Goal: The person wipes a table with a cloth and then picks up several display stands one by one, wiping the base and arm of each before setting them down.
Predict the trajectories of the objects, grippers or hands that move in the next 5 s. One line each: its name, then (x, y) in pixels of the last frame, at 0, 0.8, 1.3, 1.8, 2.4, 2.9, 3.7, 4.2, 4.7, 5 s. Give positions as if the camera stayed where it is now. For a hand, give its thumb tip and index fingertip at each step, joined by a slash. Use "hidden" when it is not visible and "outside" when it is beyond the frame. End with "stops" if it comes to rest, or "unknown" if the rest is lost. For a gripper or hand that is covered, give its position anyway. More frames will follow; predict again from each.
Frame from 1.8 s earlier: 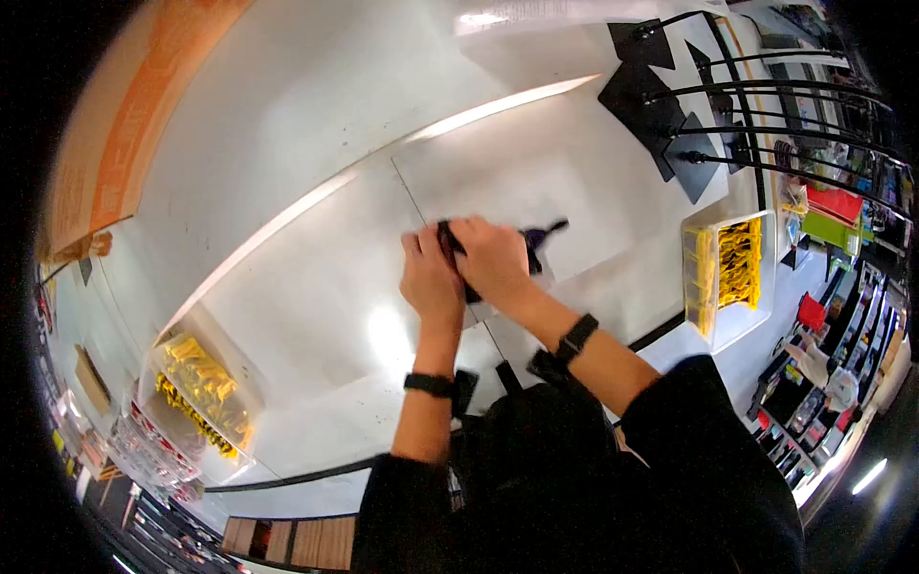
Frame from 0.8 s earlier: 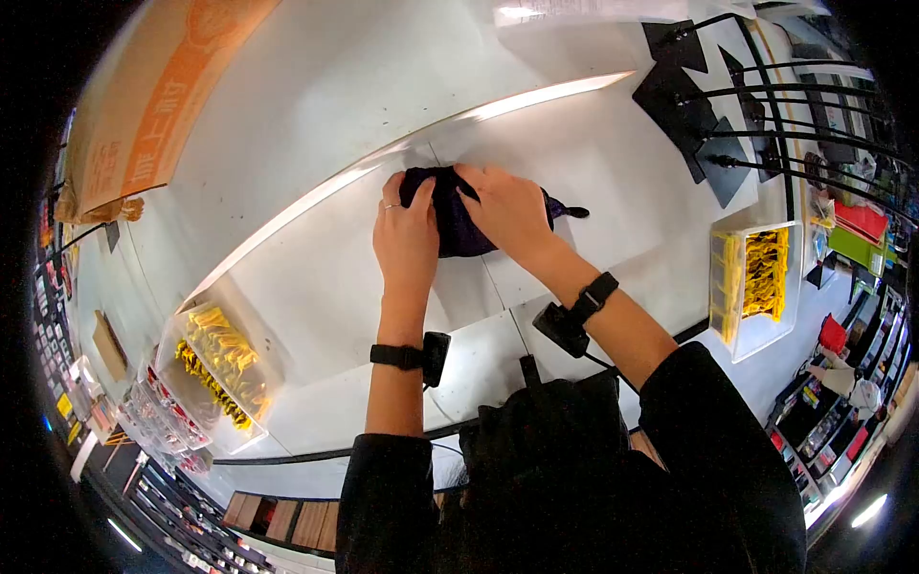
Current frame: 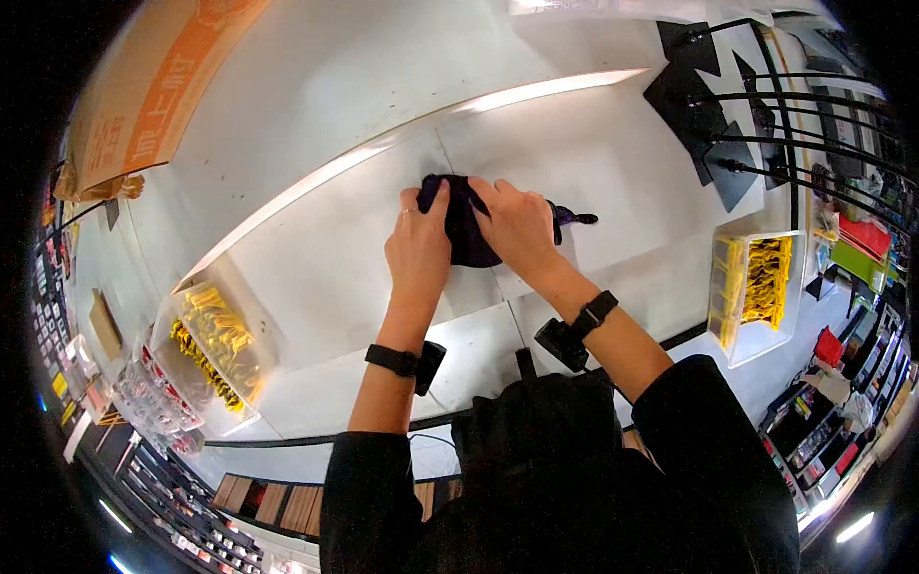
dark purple cloth: (470, 221) (463, 192) (483, 242) (326, 152) (416, 103) (465, 88) (359, 115) (375, 93) (223, 165) (306, 291)
left hand: (429, 214)/(443, 177) (446, 197)/(443, 155) (464, 249)/(460, 213) (302, 138)/(291, 118) (352, 119)/(347, 88) (480, 62)/(471, 47) (365, 74)/(359, 65) (334, 97)/(321, 78) (203, 185)/(198, 181) (288, 301)/(282, 284)
right hand: (477, 200)/(475, 176) (473, 190)/(473, 172) (490, 237)/(494, 225) (334, 124)/(333, 116) (372, 106)/(381, 103) (496, 78)/(500, 58) (384, 93)/(401, 77) (344, 84)/(356, 70) (197, 166)/(204, 159) (304, 291)/(292, 280)

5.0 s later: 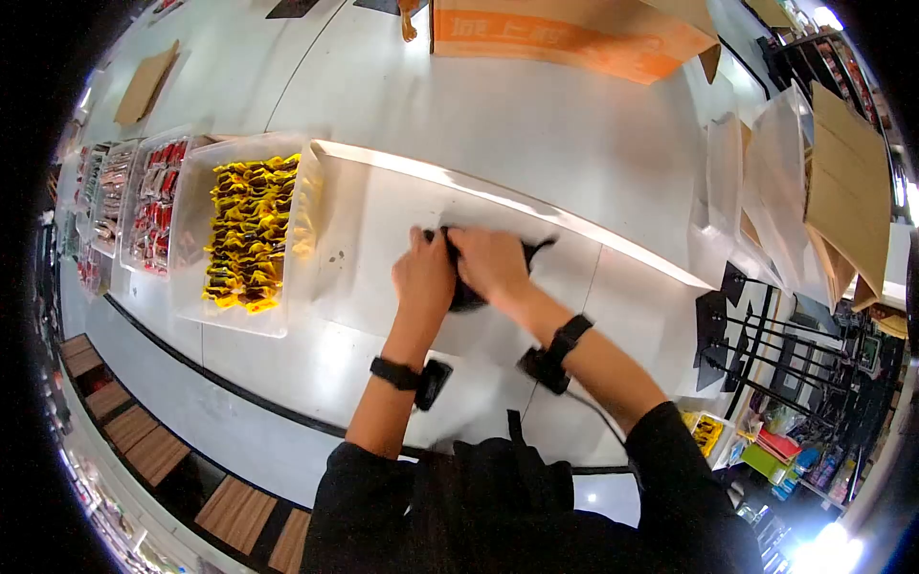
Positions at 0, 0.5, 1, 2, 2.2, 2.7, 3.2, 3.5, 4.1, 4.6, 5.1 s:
dark purple cloth: (465, 270) (504, 151) (405, 93) (415, 147) (447, 161) (601, 223) (552, 172) (662, 241) (713, 292) stops
left hand: (438, 263)/(441, 246) (469, 125)/(470, 105) (364, 72)/(361, 66) (381, 130)/(376, 110) (451, 139)/(442, 125) (530, 171)/(527, 161) (578, 127)/(579, 115) (676, 218)/(681, 206) (717, 273)/(724, 267) (717, 275)/(719, 269) (715, 278)/(716, 271)
right hand: (466, 268)/(461, 252) (512, 130)/(515, 113) (394, 62)/(397, 62) (414, 128)/(415, 120) (472, 157)/(471, 147) (556, 195)/(556, 190) (595, 159)/(596, 153) (675, 248)/(683, 236) (729, 265)/(726, 276) stops

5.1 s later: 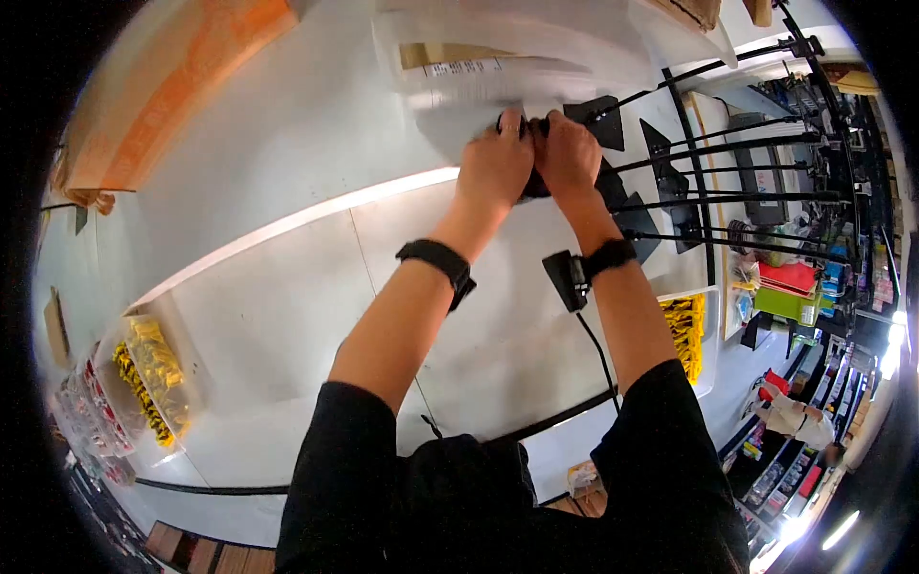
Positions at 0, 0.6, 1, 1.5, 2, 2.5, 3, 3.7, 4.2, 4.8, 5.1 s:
dark purple cloth: (534, 161) (510, 204) (349, 240) (489, 158) (576, 244) (445, 437) (444, 493) (705, 430) (702, 426) (706, 413) (691, 421)
black T-shaped display stand: (732, 243) (732, 243) (732, 243) (732, 243) (732, 243) (732, 243) (732, 243) (732, 243) (732, 236) (740, 301) (706, 354)
left hand: (515, 141)/(515, 130) (480, 204)/(472, 196) (319, 215)/(327, 176) (474, 142)/(472, 125) (574, 226)/(577, 208) (422, 424)/(391, 391) (431, 494)/(416, 485) (712, 321)/(717, 292) (768, 231)/(749, 237) (779, 285)/(761, 311) (743, 361)/(717, 383)
right hand: (539, 119)/(551, 124) (497, 185)/(509, 185) (360, 203)/(391, 201) (498, 130)/(520, 139) (589, 224)/(602, 230) (460, 431)/(470, 413) (466, 516)/(463, 477) (728, 436)/(723, 406) (714, 428)/(710, 411) (720, 418)/(717, 396) (707, 424)/(701, 398)

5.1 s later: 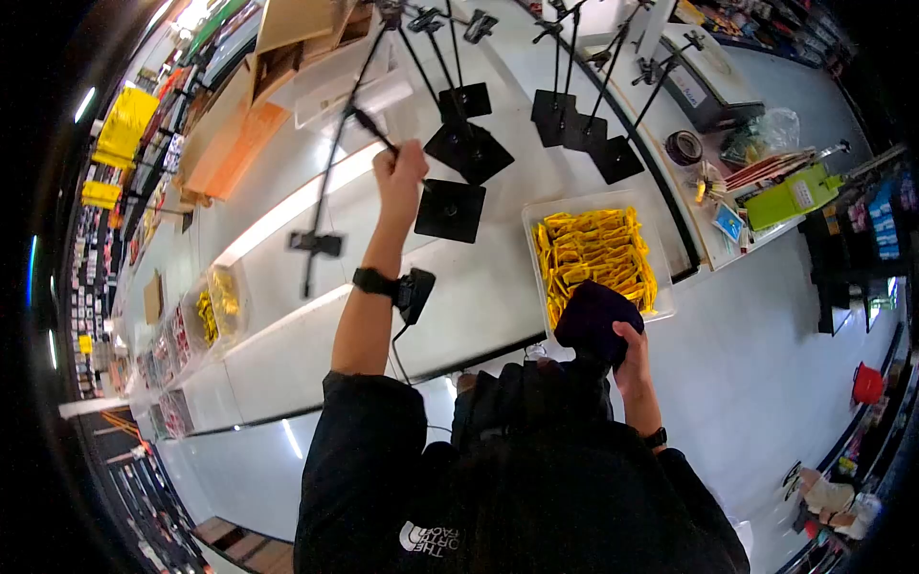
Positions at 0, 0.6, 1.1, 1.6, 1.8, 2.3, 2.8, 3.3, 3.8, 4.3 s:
dark purple cloth: (596, 321) (477, 290) (396, 279) (316, 219) (289, 223) (264, 248) (273, 318) (294, 228) (269, 300) (360, 242)
black T-shaped display stand: (404, 161) (241, 370) (220, 391) (240, 424) (237, 421) (240, 435) (241, 454) (246, 448) (248, 451) (252, 455)
left hand: (399, 142)/(402, 170) (224, 362)/(233, 382) (201, 396)/(214, 408) (215, 431)/(229, 442) (212, 429)/(226, 439) (216, 443)/(230, 452) (220, 464)/(234, 473) (228, 454)/(239, 463) (227, 459)/(238, 467) (228, 462)/(242, 471)
right hand: (614, 320)/(615, 298) (487, 278)/(485, 263) (396, 257)/(412, 244) (305, 229)/(299, 218) (278, 231)/(276, 218) (262, 267)/(254, 261) (264, 290)/(266, 289) (279, 235)/(277, 225) (266, 327)/(259, 323) (348, 210)/(355, 203)

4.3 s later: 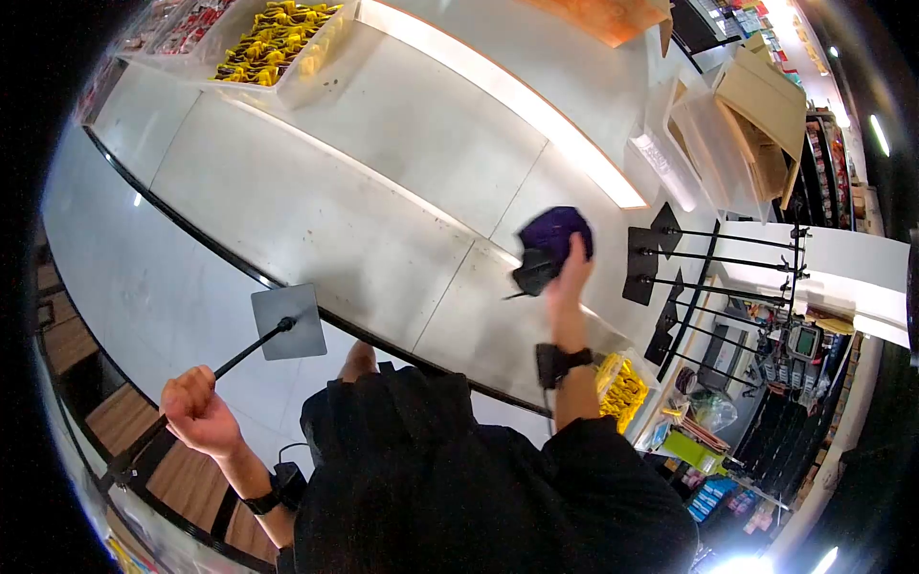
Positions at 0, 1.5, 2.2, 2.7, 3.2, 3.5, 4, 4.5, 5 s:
dark purple cloth: (551, 247) (603, 248) (485, 273) (603, 292) (476, 320) (570, 379) (615, 411) (758, 316) (729, 284)
black T-shaped display stand: (210, 377) (255, 380) (256, 404) (306, 454) (372, 518) (414, 453) (633, 267) (639, 249) (634, 252)
left hand: (168, 386)/(187, 409) (204, 391)/(226, 416) (200, 406)/(220, 431) (265, 484)/(284, 497) (347, 530)/(357, 533) (419, 438)/(404, 449) (656, 270)/(627, 278) (670, 245)/(636, 258) (658, 244)/(638, 247)
right hand: (588, 226)/(588, 220) (608, 214)/(616, 211) (527, 259)/(516, 249) (594, 251)/(598, 251) (520, 310)/(511, 301) (600, 374)/(591, 364) (645, 414)/(640, 398) (751, 307)/(787, 299) (734, 304)/(751, 287)

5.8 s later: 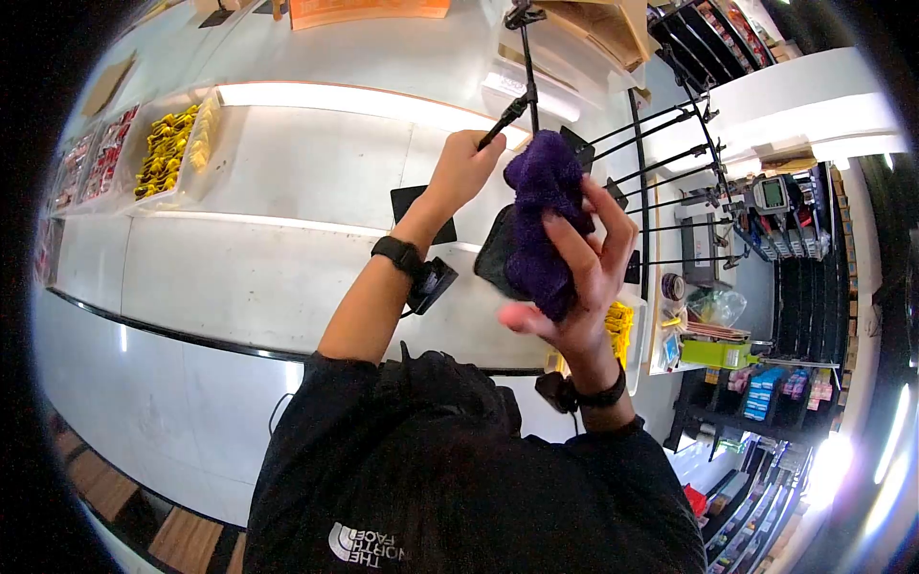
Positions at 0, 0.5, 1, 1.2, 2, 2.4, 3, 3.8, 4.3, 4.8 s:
dark purple cloth: (543, 222) (539, 234) (616, 263) (589, 241) (629, 251) (607, 256) (657, 215) (621, 247) (616, 229) (619, 237)
black T-shaped display stand: (475, 149) (477, 156) (482, 156) (480, 152) (482, 133) (527, 130) (520, 153) (496, 163) (505, 183) (476, 191)
left hand: (503, 134)/(485, 156) (506, 135)/(487, 158) (513, 132)/(486, 158) (506, 134)/(482, 159) (508, 146)/(499, 112) (556, 113)/(546, 103) (547, 126)/(553, 91) (441, 102)/(477, 94) (524, 150)/(518, 138) (526, 142)/(511, 130)
right hand: (499, 298)/(543, 214) (619, 199)/(617, 179) (654, 265)/(672, 232) (562, 247)/(615, 217) (686, 255)/(680, 239) (658, 240)/(656, 229) (693, 217)/(693, 207) (662, 233)/(659, 223) (615, 220)/(643, 195) (705, 229)/(698, 213)

